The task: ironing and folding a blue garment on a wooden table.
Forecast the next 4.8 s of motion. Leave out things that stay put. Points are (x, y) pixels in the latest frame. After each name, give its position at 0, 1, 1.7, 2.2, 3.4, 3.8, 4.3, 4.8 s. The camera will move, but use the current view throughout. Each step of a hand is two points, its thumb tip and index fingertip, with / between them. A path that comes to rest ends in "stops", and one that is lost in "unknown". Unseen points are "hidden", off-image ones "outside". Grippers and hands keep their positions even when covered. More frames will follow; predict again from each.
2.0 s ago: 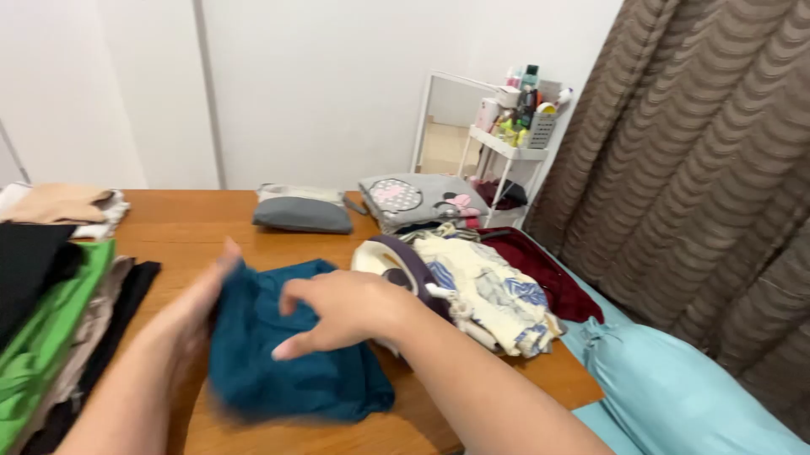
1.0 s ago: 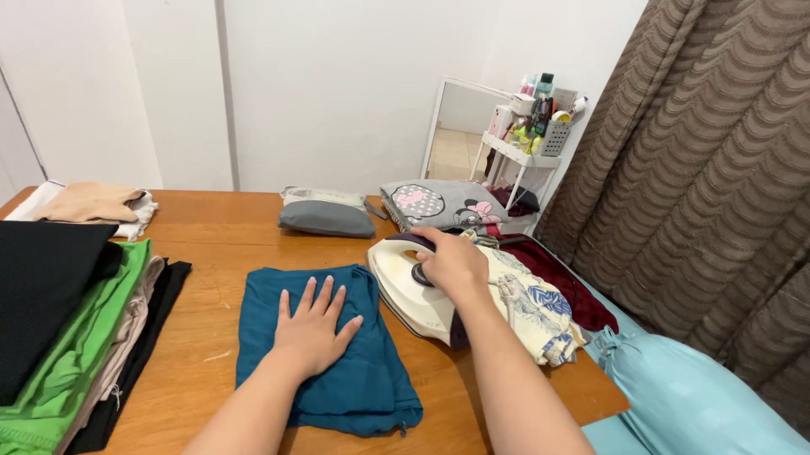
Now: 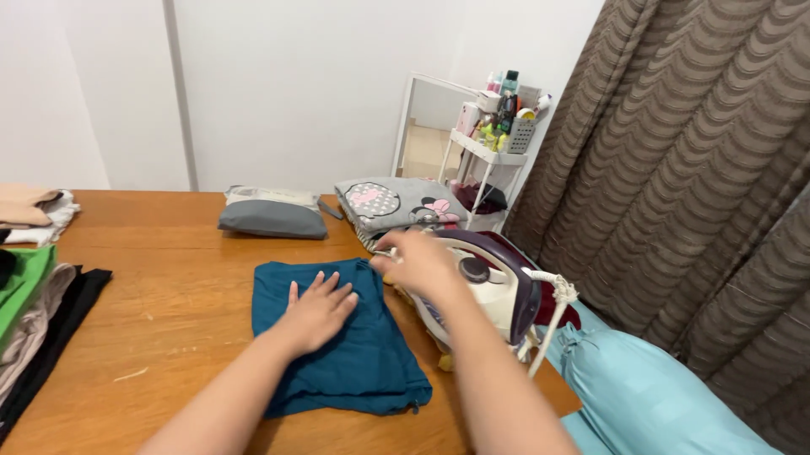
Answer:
teal blue garment: (337, 341) (282, 341) (262, 320) (255, 318) (304, 319) (299, 321) (291, 323) (263, 305)
left hand: (350, 305)/(343, 284) (287, 287)/(267, 306) (142, 298)/(122, 282) (147, 321)/(129, 261) (169, 314)/(183, 263) (174, 307)/(173, 264) (181, 329)/(175, 273) (93, 260)/(123, 224)
right hand: (373, 267)/(382, 248) (311, 250)/(273, 281) (370, 289)/(367, 273) (280, 313)/(286, 281) (200, 355)/(212, 335) (221, 329)/(227, 331) (316, 260)/(300, 276) (358, 254)/(352, 248)

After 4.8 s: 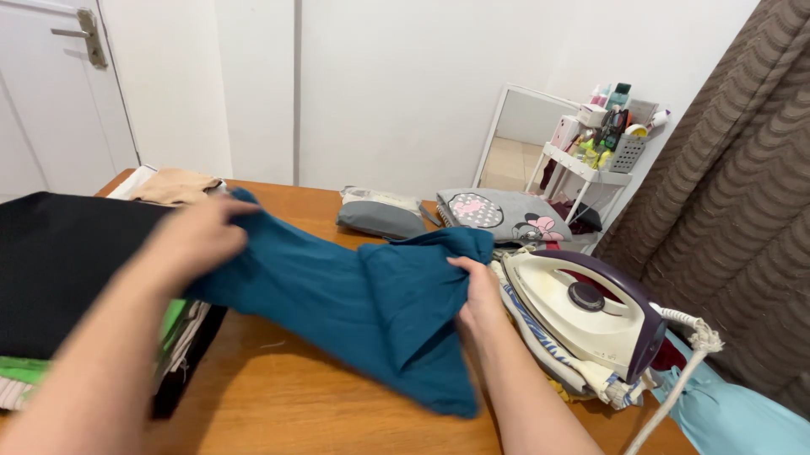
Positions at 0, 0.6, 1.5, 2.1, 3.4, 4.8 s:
teal blue garment: (361, 297) (266, 317) (267, 317) (275, 320) (189, 319) (217, 313)
left hand: (232, 238)/(254, 209) (299, 286)/(293, 275) (143, 223)/(95, 197) (136, 204)/(140, 207) (364, 322)/(353, 285) (360, 340)/(352, 331)
right hand: (452, 258)/(445, 252) (401, 269)/(407, 237) (363, 309)/(369, 263) (290, 338)/(295, 292) (422, 279)/(435, 267) (445, 345)/(450, 337)

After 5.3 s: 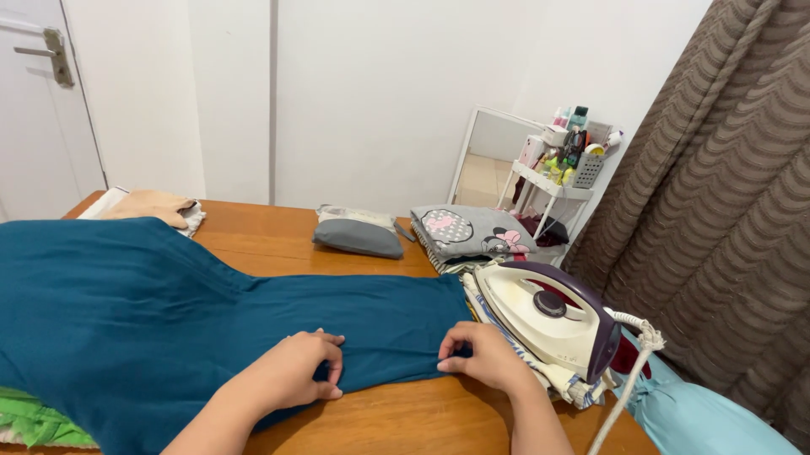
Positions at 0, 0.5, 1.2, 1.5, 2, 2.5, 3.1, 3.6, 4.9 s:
teal blue garment: (202, 329) (196, 334) (181, 326) stops
left hand: (335, 400)/(327, 383) (337, 425)/(324, 413) (288, 327)/(261, 295) (293, 327)/(266, 294) (302, 317)/(293, 302) (319, 328)/(310, 294) (321, 328)/(311, 290) (320, 330)/(298, 285) (310, 325)/(290, 286)
right hand: (441, 372)/(446, 358) (450, 378)/(458, 371) (340, 321)/(328, 294) (402, 296)/(405, 274) (388, 297)/(382, 274) (320, 357)/(320, 295) (345, 373)/(318, 293) (333, 309)/(335, 273) (340, 301)/(341, 275)

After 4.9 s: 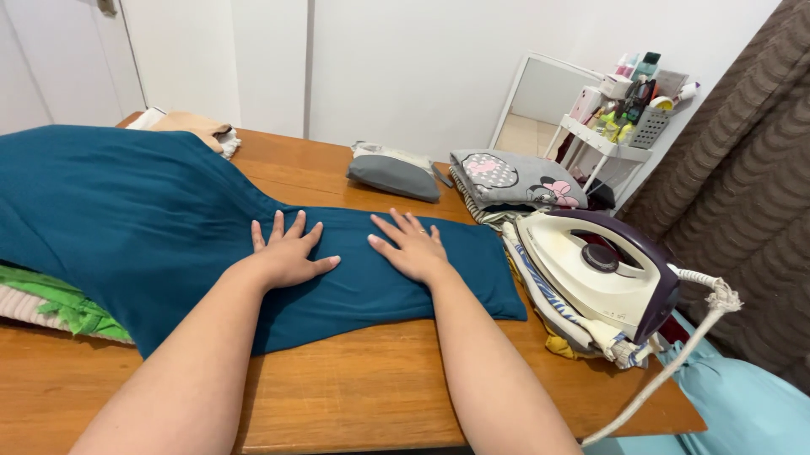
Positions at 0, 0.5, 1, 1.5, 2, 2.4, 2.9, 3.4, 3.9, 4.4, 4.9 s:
white and purple iron: (599, 272) (599, 272) (599, 272) (599, 272) (593, 234) (405, 253) (402, 288) (423, 275) (426, 235) (430, 290) (433, 267)
left hand: (338, 265)/(319, 225) (337, 265)/(318, 228) (336, 261)/(319, 227) (337, 267)/(322, 230) (335, 270)/(323, 234) (292, 249)/(303, 224) (290, 255)/(301, 231) (302, 248)/(302, 224) (304, 248)/(301, 224) (304, 250)/(302, 224) (305, 256)/(301, 227)
right hand: (369, 243)/(371, 219) (367, 239)/(376, 203) (395, 237)/(401, 223) (599, 209)/(634, 173) (625, 223)/(625, 186) (446, 222)/(422, 198) (389, 260)/(403, 246) (430, 204)/(444, 226) (446, 170)/(453, 195) (438, 229)/(463, 249) (442, 202)/(457, 221)

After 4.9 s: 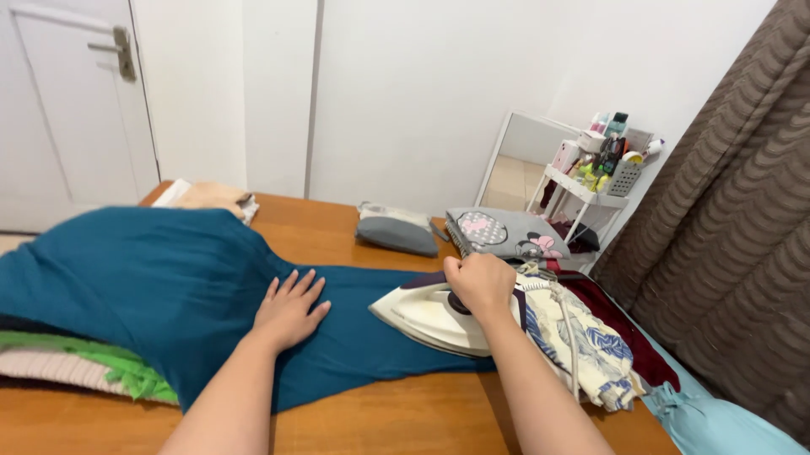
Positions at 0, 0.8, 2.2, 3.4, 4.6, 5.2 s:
white and purple iron: (445, 316) (359, 317) (440, 328) (384, 316) (470, 320) (462, 319)
left hand: (327, 305)/(322, 278) (294, 268)/(288, 255) (313, 304)/(312, 279) (299, 297)/(292, 267) (299, 296)/(284, 267) (352, 314)/(343, 284)
right hand: (453, 257)/(466, 273) (316, 289)/(378, 289) (409, 305)/(449, 302) (347, 272)/(386, 281) (442, 295)/(467, 290) (467, 260)/(475, 282)

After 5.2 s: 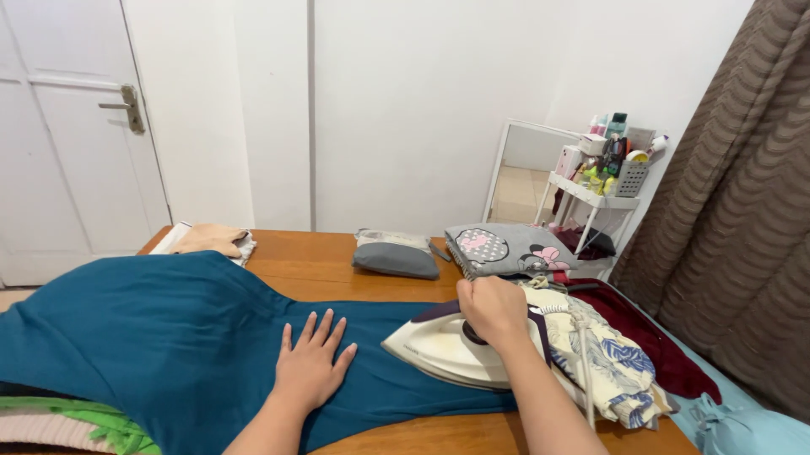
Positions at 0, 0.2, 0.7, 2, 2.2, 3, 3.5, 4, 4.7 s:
white and purple iron: (463, 346) (460, 339) (441, 345) (420, 341) (413, 334) (405, 346) (420, 334) (423, 332) (394, 329)
left hand: (352, 349)/(342, 319) (352, 348)/(343, 318) (335, 339)/(333, 314) (317, 329)/(324, 314) (319, 338)/(319, 313) (323, 336)/(324, 308) (324, 336)/(327, 309) (320, 335)/(324, 309) (310, 325)/(311, 296)
right hand: (463, 283)/(474, 304) (455, 277)/(470, 299) (416, 322)/(438, 304) (394, 315)/(417, 303) (392, 312)/(411, 297) outside (384, 322)/(417, 297) (402, 296)/(438, 283) (376, 305)/(399, 289)

